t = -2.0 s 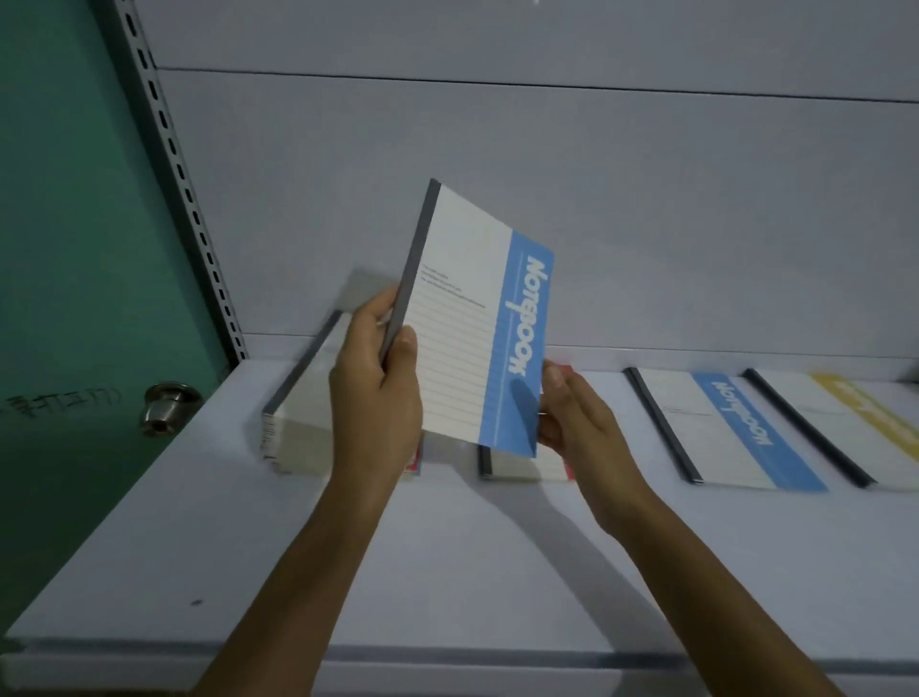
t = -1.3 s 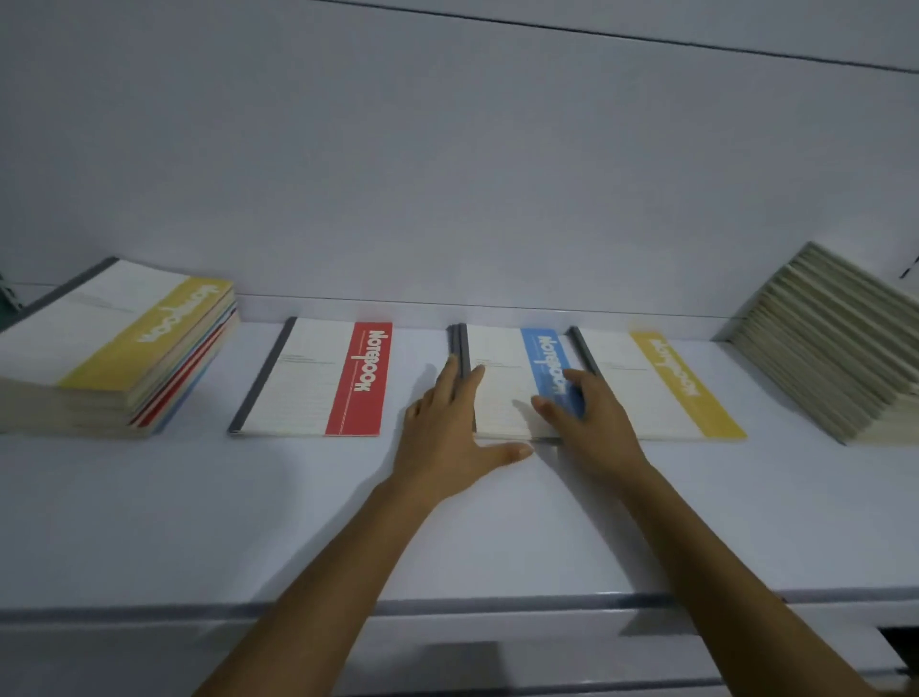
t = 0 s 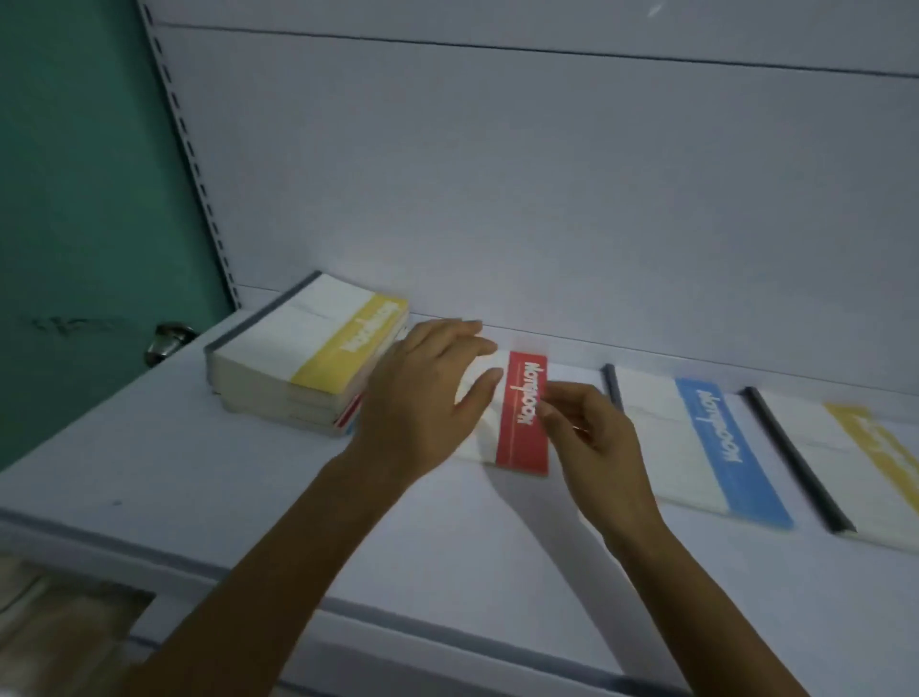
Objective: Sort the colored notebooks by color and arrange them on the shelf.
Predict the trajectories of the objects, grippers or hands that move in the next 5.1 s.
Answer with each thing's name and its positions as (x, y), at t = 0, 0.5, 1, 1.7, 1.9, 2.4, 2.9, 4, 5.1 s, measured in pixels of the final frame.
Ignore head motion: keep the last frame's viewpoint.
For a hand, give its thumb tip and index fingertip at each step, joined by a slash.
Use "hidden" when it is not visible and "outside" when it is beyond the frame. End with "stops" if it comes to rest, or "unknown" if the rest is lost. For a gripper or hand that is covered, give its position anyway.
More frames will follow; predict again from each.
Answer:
yellow-striped notebook: (309, 333) (391, 371) (448, 430) (710, 452) (669, 469) (594, 465) (872, 487) (852, 477) (872, 470)
red-striped notebook: hidden (261, 313) (308, 332) (485, 376) (489, 383) (477, 398) (501, 412) stops
left hand: (501, 368)/(491, 346) (350, 418)/(361, 375) (295, 338)/(271, 330) (446, 377)/(437, 342) (449, 387)/(425, 338) (459, 381)/(461, 357) (804, 465)/(813, 467) outside/(853, 483) (216, 612)/(200, 504)
right hand: (542, 400)/(540, 387) (381, 367)/(411, 372) (435, 421)/(439, 414) (736, 472)/(748, 461) (701, 481)/(705, 473) (627, 479)/(632, 467) outside outside (330, 607)/(396, 505)

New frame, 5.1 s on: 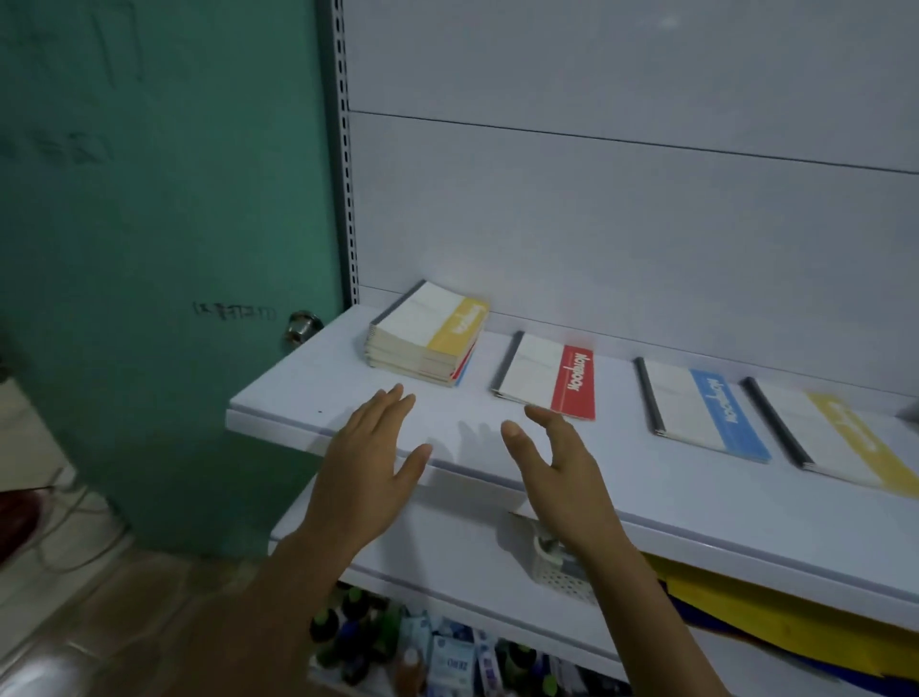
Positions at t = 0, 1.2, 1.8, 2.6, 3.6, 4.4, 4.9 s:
yellow-striped notebook: (432, 319) (463, 381) (510, 385) (662, 396) (765, 380) (816, 444) (831, 437)
red-striped notebook: hidden (427, 312) (420, 278) (559, 374) (550, 373) stops
left hand: (430, 441)/(411, 392) (405, 324)/(406, 319) (392, 297)/(405, 279) (526, 366)/(522, 348) (728, 358)/(750, 357) (900, 482)/(798, 443) (913, 485)/(820, 428)
right hand: (509, 421)/(525, 394) (468, 364)/(466, 368) (509, 384)/(510, 388) (705, 396)/(703, 396) (836, 378)/(828, 376) (876, 459)/(877, 448) (893, 446)/(895, 438)

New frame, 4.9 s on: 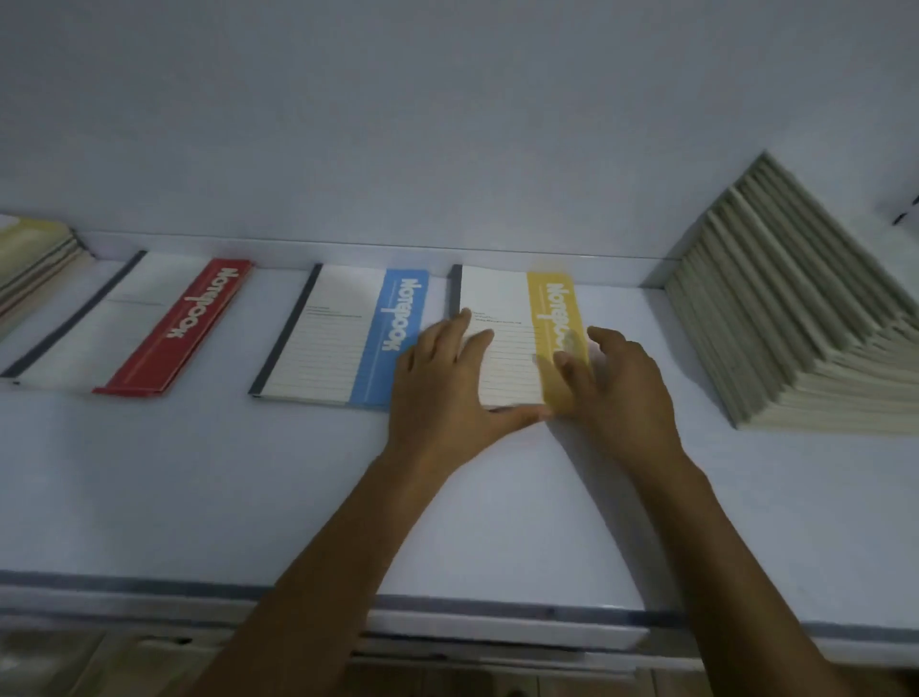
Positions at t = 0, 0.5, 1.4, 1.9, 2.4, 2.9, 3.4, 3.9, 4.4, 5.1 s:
yellow-striped notebook: (520, 339) (501, 324) (501, 324) (501, 324) (501, 324) (501, 324) (501, 324) (501, 324) hidden hidden
yellow-striped notebook: (22, 251) (22, 251) (36, 274) (40, 341) outside outside outside (492, 440) (542, 342) (537, 336)
blue-striped notebook: hidden hidden hidden outside outside outside (99, 461) (365, 300) (367, 333) (359, 333)
left hand: (554, 410)/(488, 336) outside outside outside outside outside outside (290, 332)/(282, 281) (350, 377)/(357, 335) (430, 410)/(418, 354)
right hand: (559, 350)/(583, 331) (25, 531)/(117, 446) outside outside outside outside outside (466, 524)/(507, 505) (541, 369)/(571, 347) (555, 343)/(583, 322)

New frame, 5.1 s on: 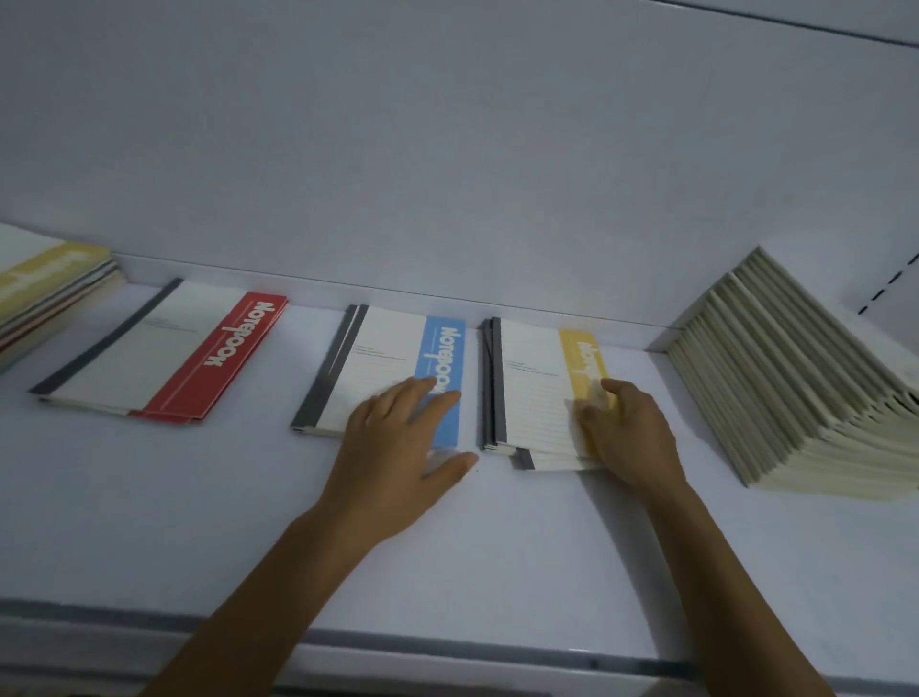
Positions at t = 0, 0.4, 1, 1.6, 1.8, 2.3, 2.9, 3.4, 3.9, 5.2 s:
yellow-striped notebook: (550, 388) (542, 393) (537, 388) (533, 366) stops
yellow-striped notebook: (29, 270) (29, 270) (29, 270) (29, 270) (29, 270) (29, 270) outside (20, 344) outside outside
left hand: (471, 454)/(455, 398) (505, 452)/(481, 418) (499, 443)/(474, 400) (335, 489)/(310, 408) outside outside outside outside outside outside
right hand: (580, 397)/(602, 379) (572, 477)/(594, 393) (575, 461)/(595, 398) (366, 468)/(394, 403) (35, 525)/(98, 444) outside outside/(19, 293) outside/(26, 316) outside outside

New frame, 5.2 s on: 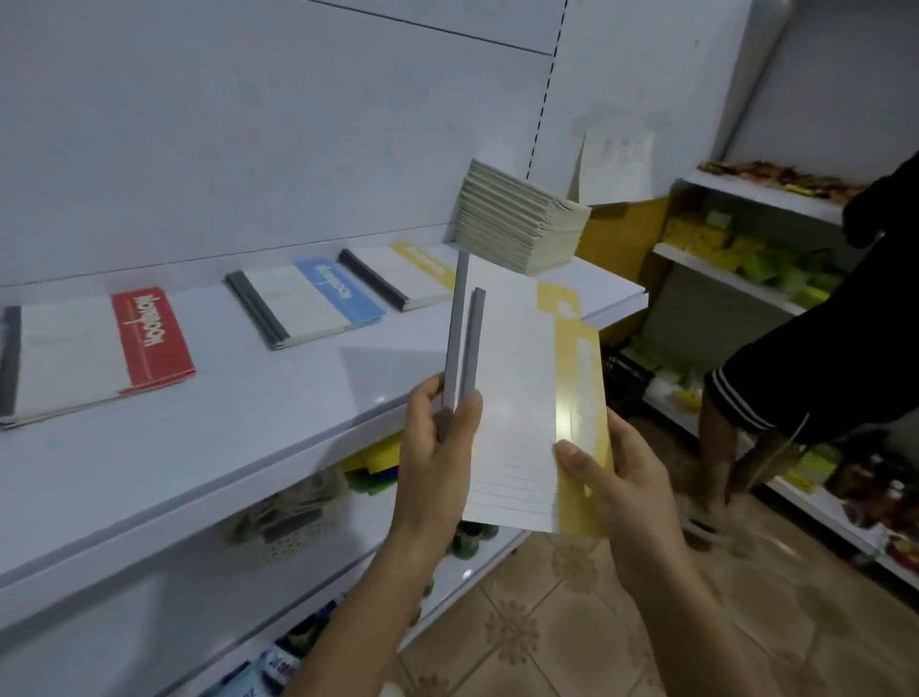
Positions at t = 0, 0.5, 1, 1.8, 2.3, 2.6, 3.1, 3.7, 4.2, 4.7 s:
yellow-striped notebook: (534, 424) (511, 280) (419, 280) (407, 281) (400, 280) (402, 282) (408, 274) stops
yellow-striped notebook: (510, 381) (504, 270) (421, 268) hidden hidden hidden hidden hidden hidden hidden
left hand: (479, 391)/(475, 380) (462, 261)/(466, 263) (429, 267)/(401, 259) (444, 293)/(382, 277) (437, 290)/(399, 310) (430, 296)/(397, 309) (294, 419)/(148, 392) outside outside outside
right hand: (561, 440)/(588, 398) (529, 293)/(550, 282) (446, 262)/(453, 262) (454, 296)/(454, 265) (455, 286)/(462, 285) (457, 290)/(460, 262) (289, 374)/(272, 313) outside outside outside

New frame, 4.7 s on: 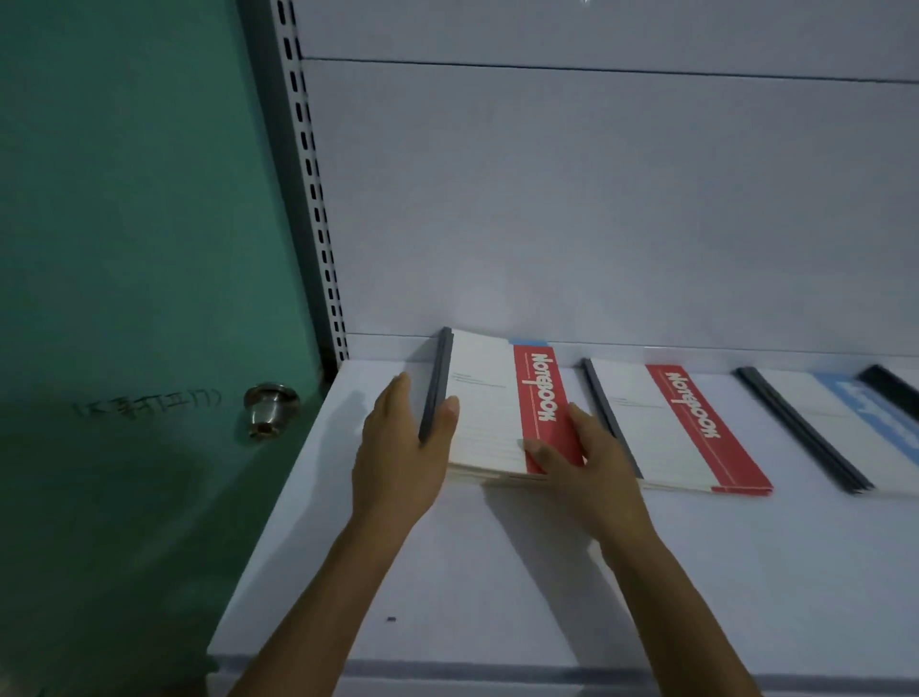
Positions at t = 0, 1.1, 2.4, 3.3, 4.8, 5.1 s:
red-striped notebook: (505, 405) (663, 537) (722, 430) (706, 436) stops
blue-striped notebook: (517, 342) (515, 370) (652, 343) (724, 336) (875, 427) (867, 425)
left hand: (453, 395)/(409, 364) (443, 446)/(436, 388) (602, 403)/(610, 364) (671, 382)/(686, 348) (918, 497)/(817, 434) (883, 496)/(831, 440)
right hand: (520, 436)/(555, 399) (746, 633)/(758, 618) (781, 426)/(774, 424) (809, 389)/(776, 381) (912, 468)/(888, 437) (914, 467)/(884, 445)

